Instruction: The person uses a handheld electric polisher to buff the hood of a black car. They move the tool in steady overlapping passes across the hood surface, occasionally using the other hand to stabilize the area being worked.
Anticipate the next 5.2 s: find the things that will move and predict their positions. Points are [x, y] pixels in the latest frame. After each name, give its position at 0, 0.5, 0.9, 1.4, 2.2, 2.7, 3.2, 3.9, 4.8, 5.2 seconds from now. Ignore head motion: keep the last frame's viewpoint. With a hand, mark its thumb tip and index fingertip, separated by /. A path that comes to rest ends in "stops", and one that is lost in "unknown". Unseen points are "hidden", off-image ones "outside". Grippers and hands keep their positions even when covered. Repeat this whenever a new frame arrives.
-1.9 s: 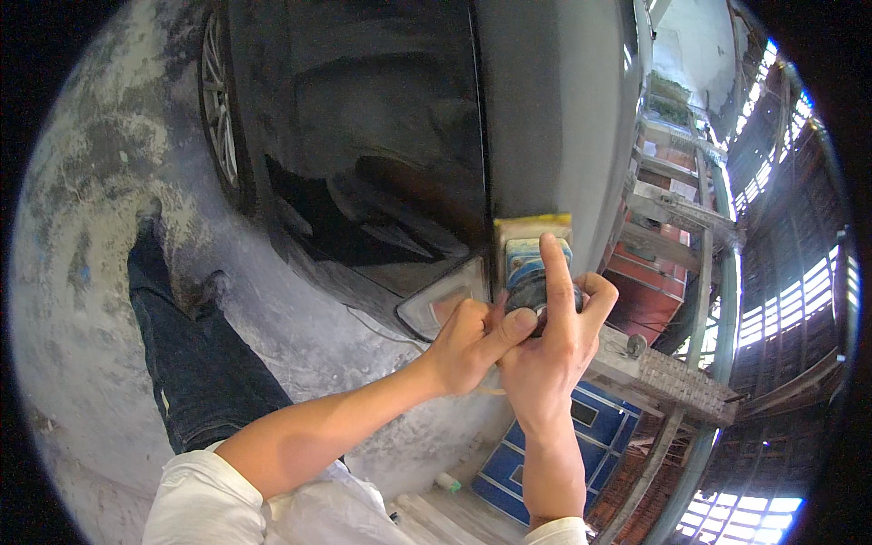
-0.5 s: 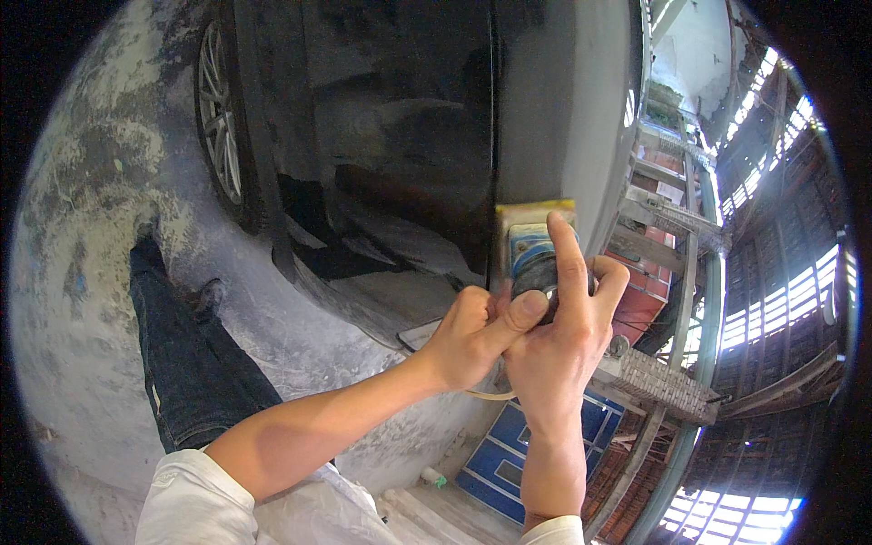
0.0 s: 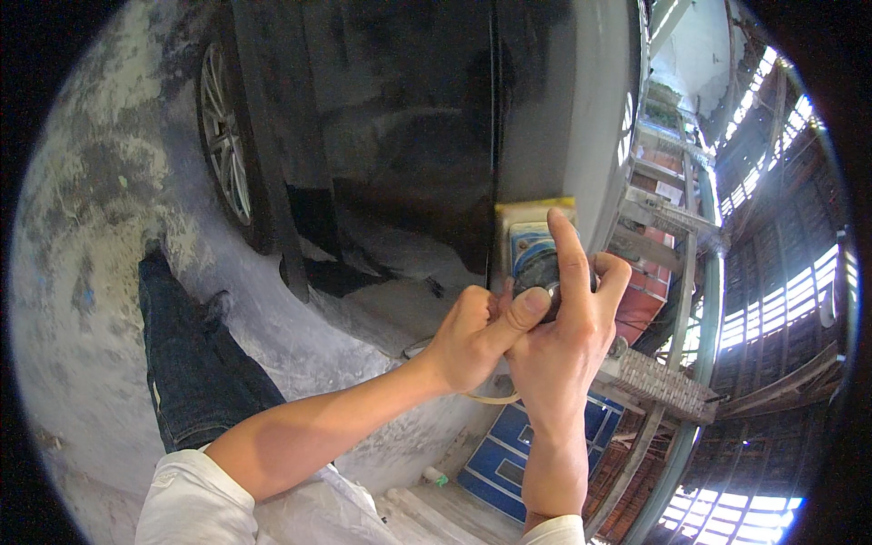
handheld sander with yellow rectangular pad: [538, 253] [549, 196] [554, 150] [555, 79] outside [544, 128] outside [544, 10] [539, 34] [546, 81]
left hand: [543, 298]/[524, 345] [560, 240]/[541, 306] [570, 188]/[554, 268] [566, 95]/[568, 200] outside/[582, 56] [558, 157]/[527, 240] outside/[571, 97] [547, 11]/[542, 130] [543, 50]/[508, 173] [560, 96]/[515, 213]
right hand: [529, 292]/[560, 218] [537, 246]/[568, 150] [549, 198]/[575, 101] [548, 124]/[574, 30] outside [525, 176]/[563, 86] [538, 32]/outside [528, 57]/outside [516, 98]/[548, 3] [515, 144]/[557, 44]

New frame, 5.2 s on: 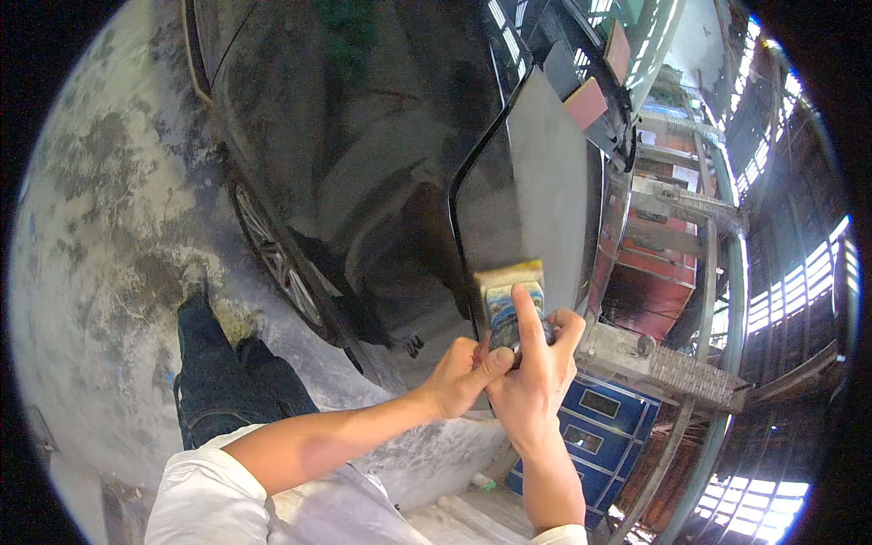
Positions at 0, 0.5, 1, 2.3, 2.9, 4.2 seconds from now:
handheld sander with yellow rectangular pad: [512, 308] [528, 204] [527, 195] [498, 235] [513, 280] [571, 189]
left hand: [508, 357]/[494, 383] [535, 254]/[510, 320] [536, 237]/[504, 312] [475, 284]/[465, 347] [515, 322]/[486, 362] [505, 113]/[512, 101]
right hand: [493, 352]/[517, 290] [519, 256]/[550, 176] [523, 241]/[555, 166] [472, 299]/[491, 213] [491, 308]/[531, 247] [555, 197]/[586, 173]

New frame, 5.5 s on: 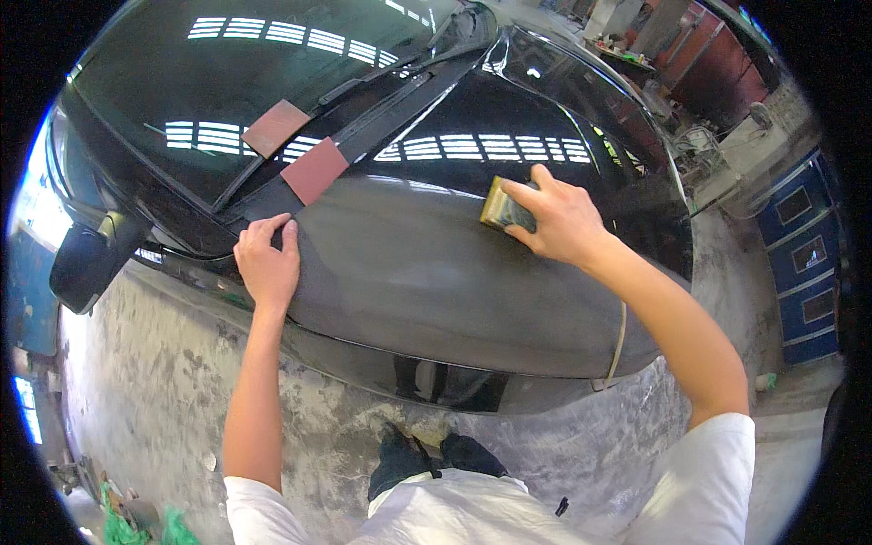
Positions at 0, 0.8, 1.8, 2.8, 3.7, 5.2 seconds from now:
handheld sander with yellow rectangular pad: [511, 207] [363, 189] [386, 163] [552, 206] [528, 210] [683, 259]
left hand: [291, 225]/[285, 217] [285, 218]/[278, 216] [311, 215]/[303, 211] [296, 210]/[287, 206] [258, 219]/[248, 209] [326, 285]/[293, 269]
right hand: [514, 231]/[504, 188] [377, 192]/[360, 161] [383, 174]/[381, 138] [542, 217]/[552, 183] [523, 227]/[536, 197] [681, 263]/[688, 246]

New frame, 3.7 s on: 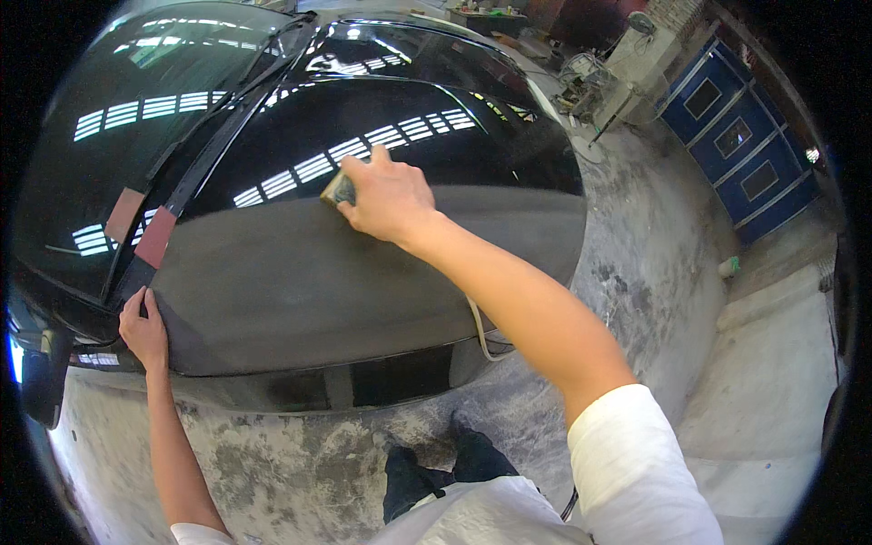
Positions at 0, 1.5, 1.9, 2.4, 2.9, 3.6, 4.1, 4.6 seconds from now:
handheld sander with yellow rectangular pad: [345, 191] [572, 174] [570, 186] [554, 123] [556, 149] [551, 128] [557, 183] [558, 195]
left hand: [148, 292]/[140, 286] [206, 328]/[180, 324] [198, 329]/[168, 344] [508, 183]/[482, 169] [501, 180]/[471, 171] [514, 182]/[490, 172] [510, 184]/[491, 178] [515, 182]/[495, 180]
right hand: [346, 208]/[349, 175] [569, 179]/[573, 160] [574, 199]/[572, 173] [554, 130]/[551, 115] [562, 160]/[554, 142] [552, 138]/[544, 119] [563, 193]/[554, 169] [565, 205]/[557, 182]

